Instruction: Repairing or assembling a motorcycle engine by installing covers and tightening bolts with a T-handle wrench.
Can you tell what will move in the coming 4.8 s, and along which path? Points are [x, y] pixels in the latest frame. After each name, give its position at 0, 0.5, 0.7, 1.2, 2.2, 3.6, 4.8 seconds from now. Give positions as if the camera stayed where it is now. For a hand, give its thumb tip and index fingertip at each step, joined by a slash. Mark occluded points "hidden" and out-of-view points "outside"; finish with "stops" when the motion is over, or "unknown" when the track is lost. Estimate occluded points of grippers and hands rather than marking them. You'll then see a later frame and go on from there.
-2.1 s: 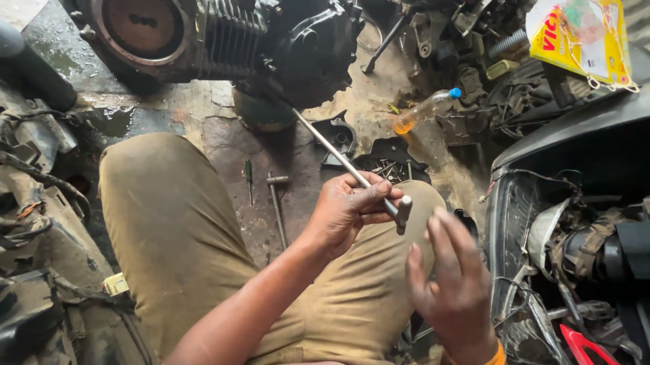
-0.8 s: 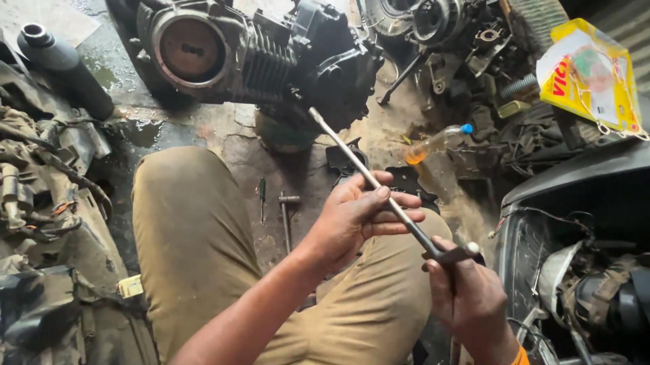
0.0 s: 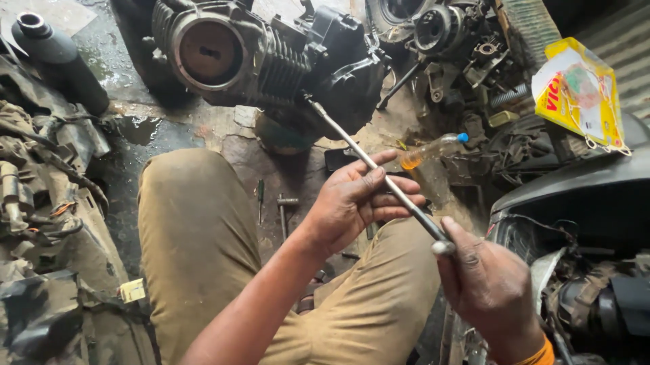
long steel T-handle wrench: [377, 172] [382, 173] [383, 176] [388, 177] [380, 178] [384, 175] [416, 131]
left hand: [375, 167]/[393, 155] [409, 203]/[434, 180] [419, 204]/[432, 186] [431, 207]/[435, 199] [418, 194]/[417, 199] [411, 196]/[420, 187] [414, 118]/[409, 105]
right hand: [441, 244]/[450, 219] [463, 237]/[448, 249] [486, 292]/[453, 332] [434, 342]/[448, 341] outside/[446, 361] [442, 245]/[466, 228] [479, 202]/[492, 174]

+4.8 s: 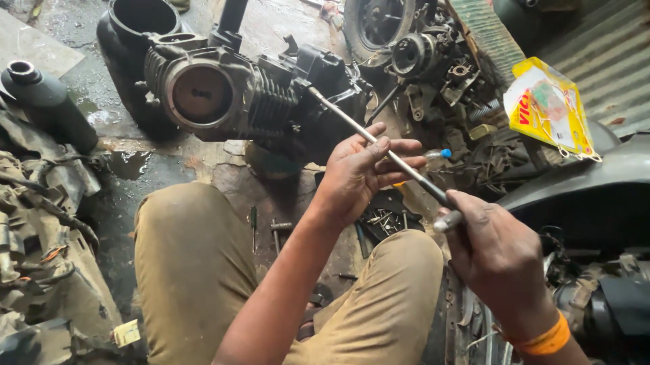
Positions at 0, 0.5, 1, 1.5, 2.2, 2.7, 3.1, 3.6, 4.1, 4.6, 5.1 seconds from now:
long steel T-handle wrench: [383, 149] [386, 157] [379, 170] [363, 159] [363, 169] [382, 173] [398, 147] [407, 132] [407, 131] [401, 130] [395, 132]
left hand: [381, 136]/[377, 120] [426, 183]/[439, 169] [422, 200]/[426, 188] [396, 187]/[400, 187] [398, 201]/[400, 186] [419, 197]/[416, 172] [413, 147]/[403, 129] [437, 156]/[448, 129] [444, 137]/[451, 135] [449, 147]/[453, 145] [439, 162]/[441, 146]
right hand: [447, 214]/[455, 187] [525, 259]/[471, 306] [479, 313]/[490, 316] [471, 294]/[479, 296] [433, 225]/[428, 251] [443, 247]/[436, 228] [468, 217]/[477, 194] [494, 186]/[478, 212] [542, 261]/[514, 284] [539, 266]/[514, 286] [499, 244]/[516, 235]

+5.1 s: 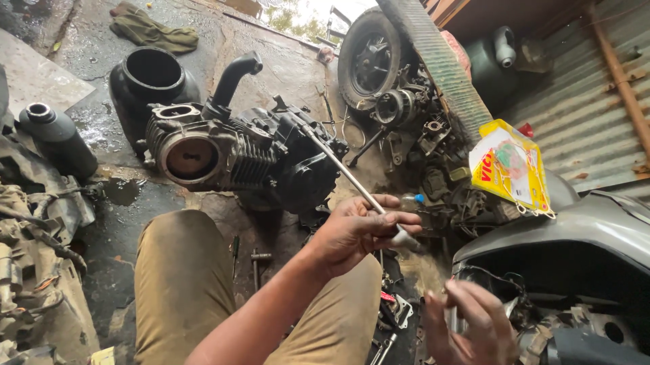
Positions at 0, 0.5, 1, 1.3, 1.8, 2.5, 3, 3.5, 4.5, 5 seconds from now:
long steel T-handle wrench: [359, 188] [366, 184] [368, 195] [377, 206] [375, 196] [375, 199] [374, 199] [377, 201] [373, 230] [373, 230]
left hand: [391, 216]/[396, 202] [394, 213]/[399, 198] [380, 201]/[375, 186] [376, 198]/[375, 186] [379, 200]/[390, 189] [403, 223]/[404, 211] [397, 214]/[399, 210] [395, 209]/[390, 222] [373, 225]/[375, 220] [367, 223]/[377, 221]
right hand: [432, 290]/[446, 283] [424, 233]/[421, 239] [418, 253]/[420, 238] [429, 258]/[433, 247] [426, 243]/[426, 237] [463, 299]/[442, 316] [443, 300]/[435, 309] [399, 255]/[420, 230] [410, 293]/[417, 273] [407, 289]/[413, 266]

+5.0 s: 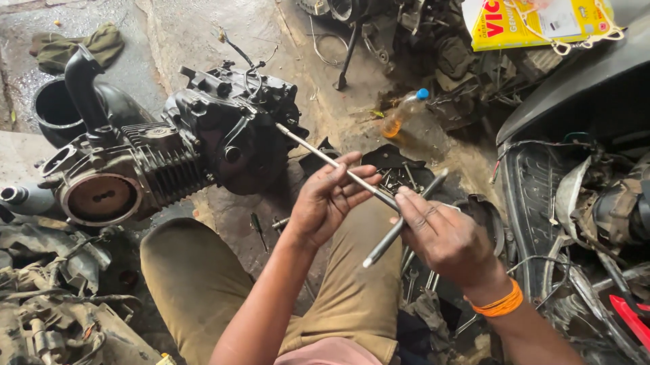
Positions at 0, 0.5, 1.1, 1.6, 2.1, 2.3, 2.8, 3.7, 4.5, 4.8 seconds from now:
long steel T-handle wrench: [345, 171] [341, 169] [346, 171] [339, 164] [342, 166] [342, 163] [350, 166] [341, 155] [344, 163] [343, 164]
left hand: [339, 166]/[357, 155] [371, 187]/[380, 179] [382, 184]/[385, 186] [376, 177]/[376, 180] [373, 186]/[371, 171] [372, 184]/[373, 173] [369, 176]/[373, 170] [358, 165]/[360, 168] [348, 152]/[354, 158] [341, 148]/[353, 156]
right hand: [403, 221]/[398, 195] [454, 223]/[413, 274] [475, 247]/[442, 270] [441, 245]/[429, 249] [402, 242]/[411, 223] [401, 256]/[409, 258] [409, 264]/[414, 260] [401, 261]/[389, 224] [406, 243]/[400, 216] [426, 216]/[425, 184]

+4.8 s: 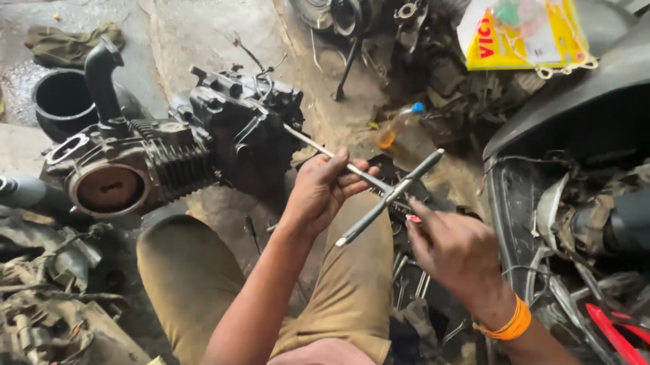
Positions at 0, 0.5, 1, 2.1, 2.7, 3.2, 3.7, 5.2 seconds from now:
long steel T-handle wrench: [340, 161] [333, 156] [347, 189] [347, 191] [350, 189] [350, 193] [350, 188] [344, 193]
left hand: [339, 145]/[350, 154] [341, 152]/[347, 157] [348, 180]/[355, 173] [369, 209]/[379, 193] [378, 203]/[382, 197] [384, 208]/[383, 207] [383, 205]/[383, 201] [368, 195]/[370, 198]
right hand: [421, 214]/[421, 182] [378, 195]/[388, 189] [395, 240]/[387, 212] [408, 216]/[378, 226] [409, 288]/[384, 305] [408, 289]/[392, 305] [393, 296]/[392, 299] [386, 279]/[396, 277]

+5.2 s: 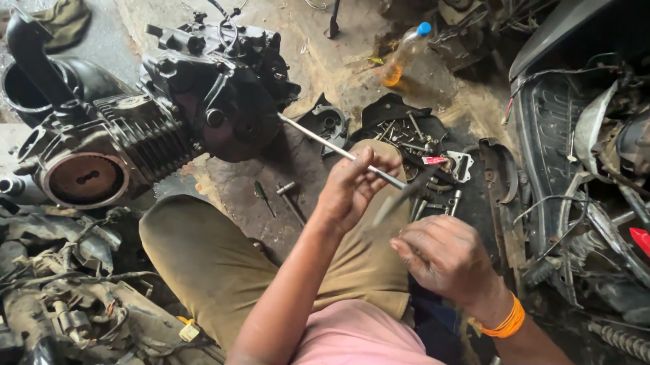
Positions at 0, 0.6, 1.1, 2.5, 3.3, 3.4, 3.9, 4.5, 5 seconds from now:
long steel T-handle wrench: [346, 154] [347, 152] [344, 152] [352, 150] [336, 154] [342, 153] [345, 153] [357, 145] [338, 149]
left hand: [372, 154]/[376, 157] [369, 161]/[371, 156] [366, 158]/[376, 155] [374, 163]/[378, 156] [344, 165]/[349, 178] [359, 178]/[361, 169] [361, 170]/[362, 167] [374, 159]/[375, 156] [351, 150]/[356, 140]
right hand: [393, 241]/[404, 238] [408, 213]/[416, 195] [407, 217]/[413, 212] [424, 220]/[431, 216] [418, 224]/[428, 216] [420, 221]/[429, 213] [421, 219]/[430, 211] [408, 195]/[412, 157] [396, 174]/[402, 137]

